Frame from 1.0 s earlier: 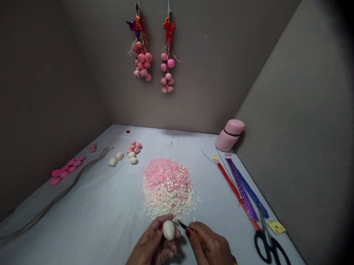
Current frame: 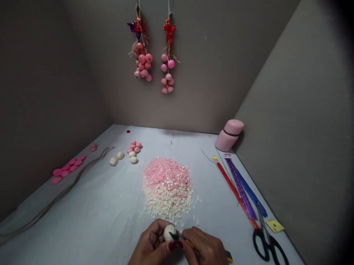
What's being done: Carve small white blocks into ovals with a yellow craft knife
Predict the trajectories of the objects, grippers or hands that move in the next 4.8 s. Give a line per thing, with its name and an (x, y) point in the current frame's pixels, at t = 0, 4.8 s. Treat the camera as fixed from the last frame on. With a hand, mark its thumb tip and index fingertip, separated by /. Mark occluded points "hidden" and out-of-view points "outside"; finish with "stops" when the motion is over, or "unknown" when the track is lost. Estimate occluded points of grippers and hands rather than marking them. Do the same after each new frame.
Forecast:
left hand: (175, 245)/(174, 238) (165, 225)/(174, 225)

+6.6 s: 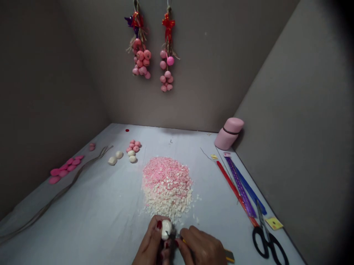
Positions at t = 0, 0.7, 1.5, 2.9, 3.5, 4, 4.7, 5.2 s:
small white block: (166, 230) (170, 227) (168, 222) (171, 229) (170, 228) (171, 232) (170, 229) (170, 229)
yellow craft knife: hidden (195, 233) (192, 238) (192, 241) (192, 240) (196, 237) (193, 241) (192, 242)
left hand: (163, 219)/(170, 228) (168, 224)/(171, 219) (166, 226)/(169, 214) (168, 235)/(172, 220) (169, 233)/(171, 218) (169, 239)/(173, 227) (170, 237)/(172, 226) (169, 236)/(171, 226)

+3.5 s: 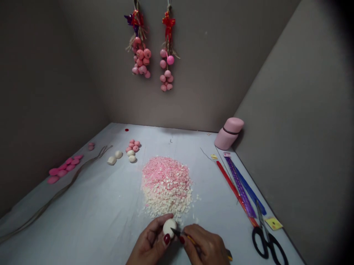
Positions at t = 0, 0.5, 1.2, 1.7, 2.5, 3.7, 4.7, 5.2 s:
small white block: (170, 228) (170, 233) (169, 229) (170, 229) (168, 228) (169, 235) (167, 225) (168, 229)
left hand: (168, 234)/(171, 218) (169, 240)/(173, 228) (170, 238)/(172, 226) (168, 237)/(171, 226) (165, 230)/(170, 221) (165, 233)/(172, 229) (164, 226)/(169, 218) (166, 232)/(170, 229)

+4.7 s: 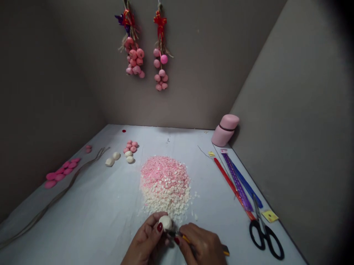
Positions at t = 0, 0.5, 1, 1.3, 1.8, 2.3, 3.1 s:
small white block: (165, 223) (167, 227) (167, 227) (168, 228) (169, 230) (167, 226) (166, 226)
left hand: (162, 224)/(167, 217) (164, 230)/(168, 227) (165, 232)/(168, 221) (167, 234)/(168, 223) (168, 236)/(170, 226) (163, 230)/(167, 215) (163, 226)/(168, 216)
right hand: (180, 235)/(181, 246) (181, 233)/(182, 245) (185, 228)/(185, 241) (182, 233)/(182, 245) (182, 234)/(182, 248) (185, 228)/(184, 240) (183, 230)/(182, 240)

